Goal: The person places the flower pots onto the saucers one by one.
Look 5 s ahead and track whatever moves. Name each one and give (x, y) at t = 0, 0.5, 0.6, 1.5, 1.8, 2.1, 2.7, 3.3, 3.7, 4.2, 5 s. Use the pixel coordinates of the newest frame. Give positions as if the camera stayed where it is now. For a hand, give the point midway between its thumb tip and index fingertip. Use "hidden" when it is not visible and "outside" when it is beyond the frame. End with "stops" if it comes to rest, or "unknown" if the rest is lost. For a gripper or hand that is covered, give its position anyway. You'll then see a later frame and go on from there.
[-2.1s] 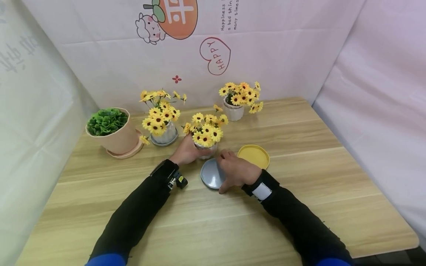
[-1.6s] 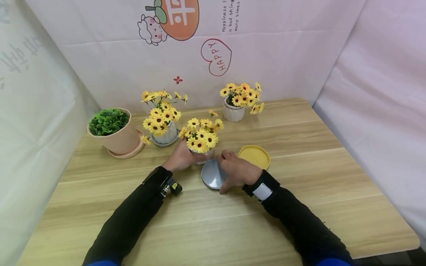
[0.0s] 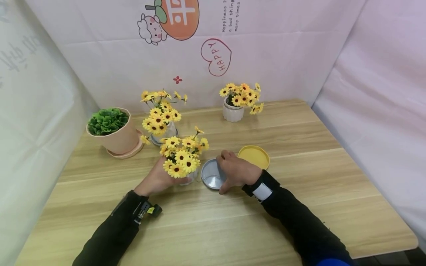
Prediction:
white pot of yellow daisies: (183, 161) (183, 162) (183, 161) (190, 156) (196, 153) (205, 153) (219, 157) (218, 160) stops
gray saucer: (214, 174) (214, 173) (215, 174) (214, 174) (215, 174) (216, 175) (217, 183) (217, 183) (217, 183) (217, 183) hidden
left hand: (194, 167) (192, 167) (192, 167) (199, 163) (205, 161) (214, 159) (229, 160) (226, 165) (228, 165) (227, 167) (232, 169)

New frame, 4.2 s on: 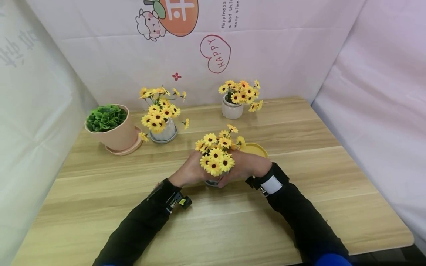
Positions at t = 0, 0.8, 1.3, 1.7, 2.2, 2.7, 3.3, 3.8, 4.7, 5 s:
white pot of yellow daisies: (216, 158) (217, 159) (215, 156) (213, 152) (211, 148) (210, 144) (207, 139) (205, 134) (202, 125) (200, 122)
gray saucer: (214, 181) hidden hidden hidden (211, 172) (209, 167) (208, 160) (205, 155) (202, 146) (200, 143)
left hand: (226, 165) (231, 166) (228, 164) (225, 160) (222, 156) (220, 152) (218, 146) (214, 141) (210, 133) (209, 130)
right hand: (219, 176) (216, 171) (216, 169) (216, 165) (212, 161) (213, 157) (212, 153) (210, 147) (206, 137) (206, 134)

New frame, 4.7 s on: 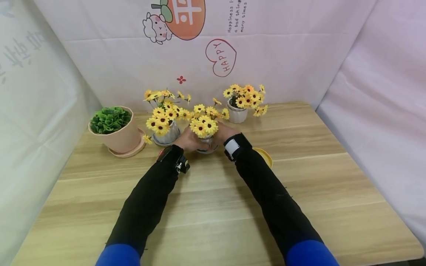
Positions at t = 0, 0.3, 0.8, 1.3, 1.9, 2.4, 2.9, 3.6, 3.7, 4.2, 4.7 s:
white pot of yellow daisies: (206, 129) (204, 125) (202, 121) stops
gray saucer: (206, 149) (204, 146) (203, 141) (203, 139) (203, 138) stops
yellow saucer: (264, 157) (264, 157) (264, 157) (264, 157) (264, 157) (264, 157) (264, 157) (264, 157) (244, 162) (242, 156) (234, 161)
left hand: (214, 137) (213, 133) (210, 128) (209, 127) (204, 126) (205, 139) (238, 157) (258, 162) (258, 161) (259, 157) (250, 162)
right hand: (210, 141) (209, 138) (207, 132) (207, 131) (208, 129) (232, 122) (244, 119) (241, 112) (240, 111) (237, 108) unknown

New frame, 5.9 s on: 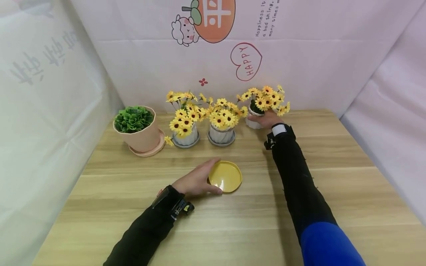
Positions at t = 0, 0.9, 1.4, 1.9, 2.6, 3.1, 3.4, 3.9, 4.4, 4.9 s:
white pot of yellow-orange daisies: (261, 108) (264, 112) (267, 117) (269, 121) (268, 131) (266, 136) (264, 139) (258, 143) (254, 143) (241, 149)
right hand: (259, 112) (262, 116) (262, 117) (263, 122) (263, 133) (260, 140) (259, 142) (252, 149) (248, 148) (233, 156)

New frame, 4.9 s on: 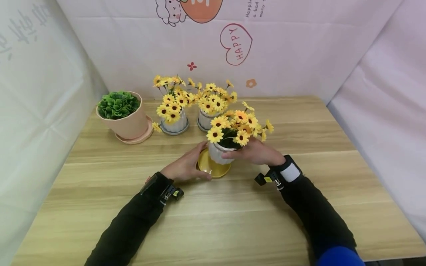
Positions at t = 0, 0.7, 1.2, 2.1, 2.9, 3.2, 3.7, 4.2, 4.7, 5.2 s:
white pot of yellow-orange daisies: (230, 137) (219, 147) (218, 149) (219, 149) (220, 148) (225, 147) (237, 142) (247, 136) (252, 129) (255, 121)
yellow saucer: (213, 164) (214, 171) (214, 172) (214, 174) hidden hidden hidden (242, 163) (246, 156) (248, 147)
left hand: (215, 158) (218, 162) (217, 163) (216, 158) (219, 163) (224, 161) (235, 158) (239, 158) (246, 146) (248, 138)
right hand: (223, 144) (217, 155) (216, 157) (217, 164) (219, 171) (221, 167) (231, 160) (242, 152) (248, 145) (252, 134)

